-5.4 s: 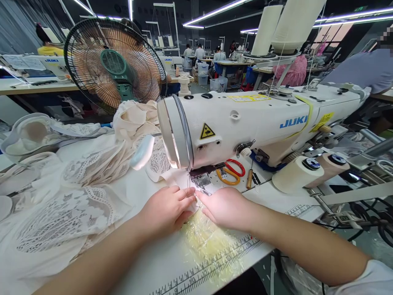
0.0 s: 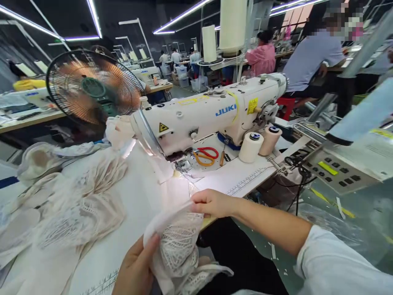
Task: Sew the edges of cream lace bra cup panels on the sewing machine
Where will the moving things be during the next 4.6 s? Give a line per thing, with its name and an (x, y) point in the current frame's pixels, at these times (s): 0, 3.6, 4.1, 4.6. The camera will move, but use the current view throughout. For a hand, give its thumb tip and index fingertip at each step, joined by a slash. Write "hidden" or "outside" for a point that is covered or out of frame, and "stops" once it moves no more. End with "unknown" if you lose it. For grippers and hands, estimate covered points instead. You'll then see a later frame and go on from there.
cream lace bra: (178, 246) (202, 227) (197, 223) (184, 215)

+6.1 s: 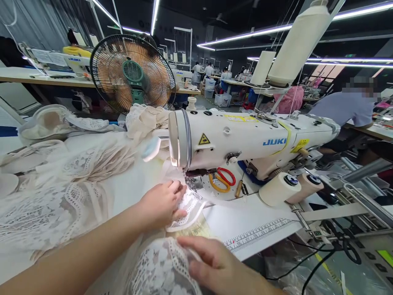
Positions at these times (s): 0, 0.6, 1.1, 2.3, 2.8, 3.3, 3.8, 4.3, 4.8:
cream lace bra: (170, 239) (159, 245) (163, 247) (158, 222) (158, 222) (170, 225) (172, 222) (173, 213) (173, 206)
left hand: (183, 212)/(184, 189) (175, 221)/(188, 219) (186, 219)/(194, 215) (172, 187)/(180, 185) (182, 192)/(178, 198) (170, 200)/(175, 199) (175, 199)/(178, 194) (169, 188)/(175, 189) (166, 223)/(167, 187)
right hand: (187, 258)/(175, 239) (199, 217)/(200, 223) (197, 218)/(193, 216) (200, 217)/(190, 208) (201, 218)/(194, 201) (196, 219)/(195, 226) (199, 213)/(202, 221) (196, 207)/(197, 214) (201, 225)/(191, 215)

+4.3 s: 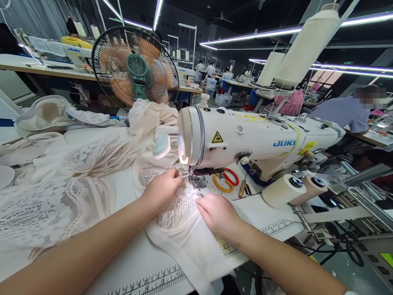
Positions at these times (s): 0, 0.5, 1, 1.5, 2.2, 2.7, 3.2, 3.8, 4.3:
cream lace bra: (177, 211) (174, 206) (173, 192) (174, 191) (175, 186) (170, 177) (167, 171) (166, 172) (163, 169)
left hand: (173, 187)/(178, 187) (170, 222)/(170, 185) (168, 201)/(170, 171) (168, 188)/(168, 166) (189, 234)/(193, 222) (178, 207)/(188, 202) (176, 190)/(182, 189) (185, 212)/(193, 205) (182, 196)/(187, 196)
right hand: (201, 207)/(201, 214) (206, 224)/(195, 214) (204, 213)/(192, 197) (207, 218)/(199, 211) (227, 245)/(221, 246) (216, 227)/(212, 228) (208, 217)/(202, 213) (204, 217)/(197, 203) (202, 210)/(193, 193)

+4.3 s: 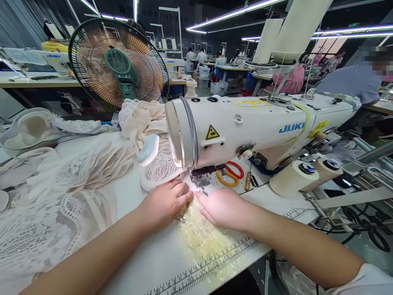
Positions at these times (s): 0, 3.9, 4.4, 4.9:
cream lace bra: (163, 170) (183, 178) stops

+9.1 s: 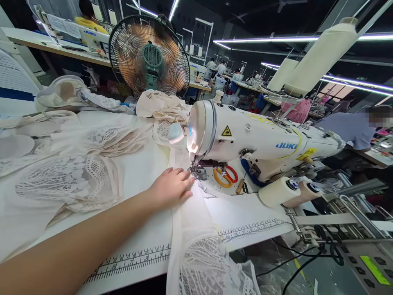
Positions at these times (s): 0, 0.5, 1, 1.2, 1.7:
cream lace bra: (200, 262) (198, 251) (191, 237) (187, 231) (175, 225)
left hand: (189, 192)/(191, 183) (184, 184)/(185, 185) (190, 196)/(186, 200) (194, 196)/(189, 201) (194, 193)/(191, 194)

